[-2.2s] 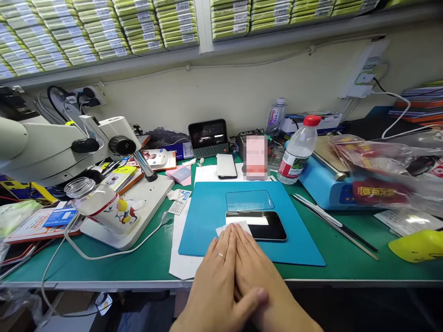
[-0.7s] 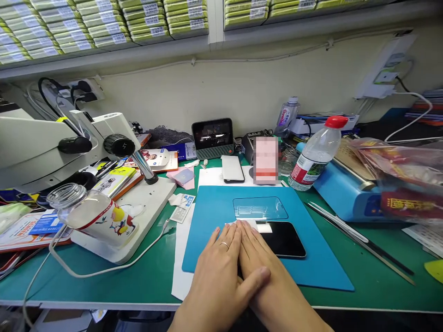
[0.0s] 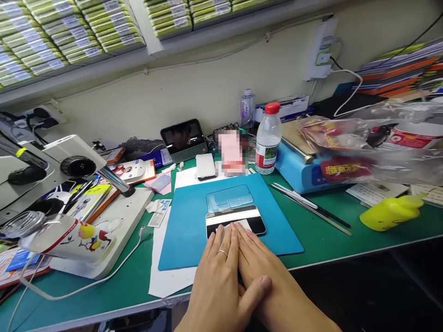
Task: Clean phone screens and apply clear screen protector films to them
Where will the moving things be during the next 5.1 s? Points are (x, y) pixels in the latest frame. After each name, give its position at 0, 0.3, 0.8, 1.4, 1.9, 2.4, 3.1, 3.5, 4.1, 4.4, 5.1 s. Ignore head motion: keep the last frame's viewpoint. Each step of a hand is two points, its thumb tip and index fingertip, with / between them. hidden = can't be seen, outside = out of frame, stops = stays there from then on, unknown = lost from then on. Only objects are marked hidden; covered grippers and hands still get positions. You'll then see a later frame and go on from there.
white cleaning wipe: (239, 226) (248, 228) (216, 212) hidden hidden hidden (179, 202) stops
clear screen protector: (230, 198) (230, 198) (230, 198) (227, 198) (227, 194) (229, 195) (221, 193) (223, 193) (225, 198) (224, 195) (239, 217)
left hand: (267, 279)/(237, 230) (242, 246)/(245, 225) (201, 212)/(202, 218) (199, 203)/(205, 203) (201, 195)/(202, 194) (213, 188)/(210, 171) (203, 191)/(204, 194) (206, 191)/(209, 200) (217, 203)/(213, 209) (223, 216)/(212, 208) (229, 241)/(228, 211)
right hand: (234, 266)/(219, 229) (241, 268)/(237, 225) (223, 230)/(223, 197) (247, 196)/(239, 180) (244, 200)/(235, 175) (242, 200)/(228, 176) (238, 186)/(234, 189) (238, 187)/(238, 192) (237, 191)/(229, 191) (240, 195)/(225, 186) (258, 229)/(250, 198)

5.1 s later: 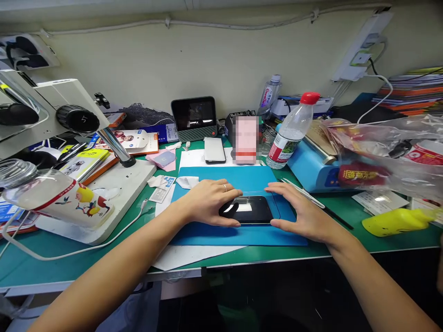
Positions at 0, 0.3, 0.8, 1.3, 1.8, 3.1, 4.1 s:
white cleaning wipe: (188, 183) (188, 183) (188, 183) (188, 183) (188, 183) (193, 184) (198, 199)
clear screen protector: (251, 205) (247, 208) (243, 209) stops
left hand: (241, 226)/(241, 198) (236, 235)/(240, 191) (222, 225)/(220, 199) (223, 224)/(222, 200) (223, 224)/(222, 199) (191, 191)/(195, 183) (202, 208)/(202, 210)
right hand: (269, 220)/(264, 189) (268, 223)/(261, 193) (266, 223)/(259, 196) (267, 226)/(258, 194) (268, 225)/(259, 194) (272, 207)/(260, 192) (277, 201)/(261, 189)

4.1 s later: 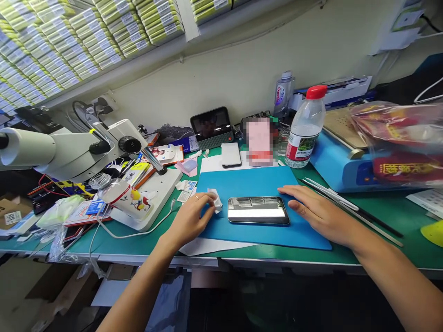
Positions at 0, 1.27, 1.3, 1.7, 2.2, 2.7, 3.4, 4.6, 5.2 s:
white cleaning wipe: (214, 200) (213, 208) (213, 208) (212, 208) (215, 204) (230, 205) (266, 205) (233, 205) (245, 212)
left hand: (215, 207)/(215, 209) (205, 216)/(208, 218) (203, 216)/(208, 218) (205, 199)/(214, 199) (215, 200)/(215, 204) (228, 209)/(231, 211) (264, 207)/(265, 212) (231, 208)/(231, 213) (245, 223)/(247, 224)
right hand: (287, 201)/(276, 191) (280, 223)/(274, 192) (280, 224)/(274, 192) (283, 223)/(274, 189) (284, 223)/(274, 190) (283, 221)/(271, 189) (302, 210)/(274, 189) (306, 206)/(275, 189) (303, 206)/(275, 189)

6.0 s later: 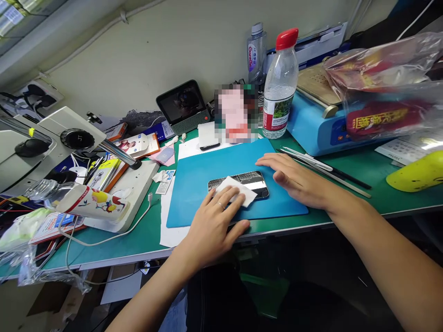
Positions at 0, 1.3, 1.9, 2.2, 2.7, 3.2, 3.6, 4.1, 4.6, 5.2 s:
white cleaning wipe: (236, 192) (250, 178) (214, 192) (243, 191) (254, 191) (239, 193) (251, 193) (254, 193) (217, 199) (227, 191)
left hand: (248, 221)/(247, 197) (269, 195)/(264, 175) (224, 215)/(224, 193) (257, 218)/(255, 193) (266, 210)/(270, 192) (247, 215)/(253, 195) (263, 214)/(268, 193) (266, 214)/(271, 194) (219, 219)/(229, 199) (236, 209)/(241, 191)
right hand: (274, 176)/(251, 166) (278, 172)/(255, 164) (263, 177)/(252, 164) (266, 169)/(255, 159) (265, 170)/(256, 160) stops

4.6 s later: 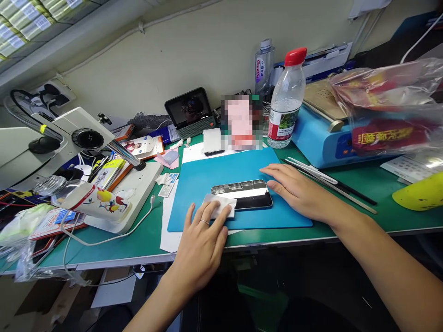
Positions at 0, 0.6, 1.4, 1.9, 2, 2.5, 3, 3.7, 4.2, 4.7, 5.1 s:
white cleaning wipe: (220, 206) (230, 198) (248, 207) (222, 196) (220, 198) (239, 189) (231, 200) (259, 185) (215, 198) (241, 193) (254, 187)
left hand: (221, 226)/(231, 206) (238, 217)/(244, 199) (256, 232)/(261, 209) (232, 219)/(229, 196) (229, 220)/(226, 196) (258, 214)/(246, 185) (246, 223)/(238, 194) (281, 204)/(268, 179) (222, 216)/(222, 191) (252, 214)/(249, 189) (260, 205)/(260, 181)
right hand: (268, 181)/(257, 171) (268, 181)/(257, 172) (267, 182)/(256, 173) (260, 207)/(256, 176) (261, 208)/(257, 177) (261, 206)/(256, 178) (262, 206)/(257, 178) (264, 203)/(257, 175) (265, 207)/(258, 176) stops

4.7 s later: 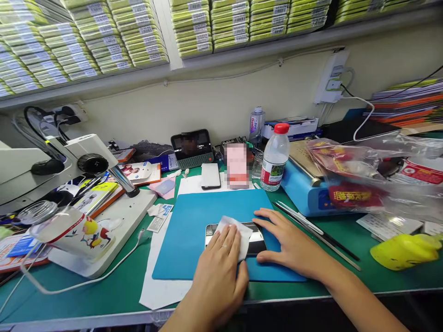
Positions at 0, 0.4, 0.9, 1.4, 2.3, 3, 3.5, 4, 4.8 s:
white cleaning wipe: (234, 236) (246, 231) (207, 243) (244, 230) (205, 243) (250, 233) (208, 249) (223, 236) (212, 254)
left hand: (244, 262)/(241, 232) (252, 253)/(252, 225) (196, 270)/(214, 240) (243, 251)/(250, 231) (216, 270)/(210, 235) (289, 259)/(260, 223) (232, 280)/(217, 238) (249, 253)/(229, 223) (230, 288)/(221, 246)

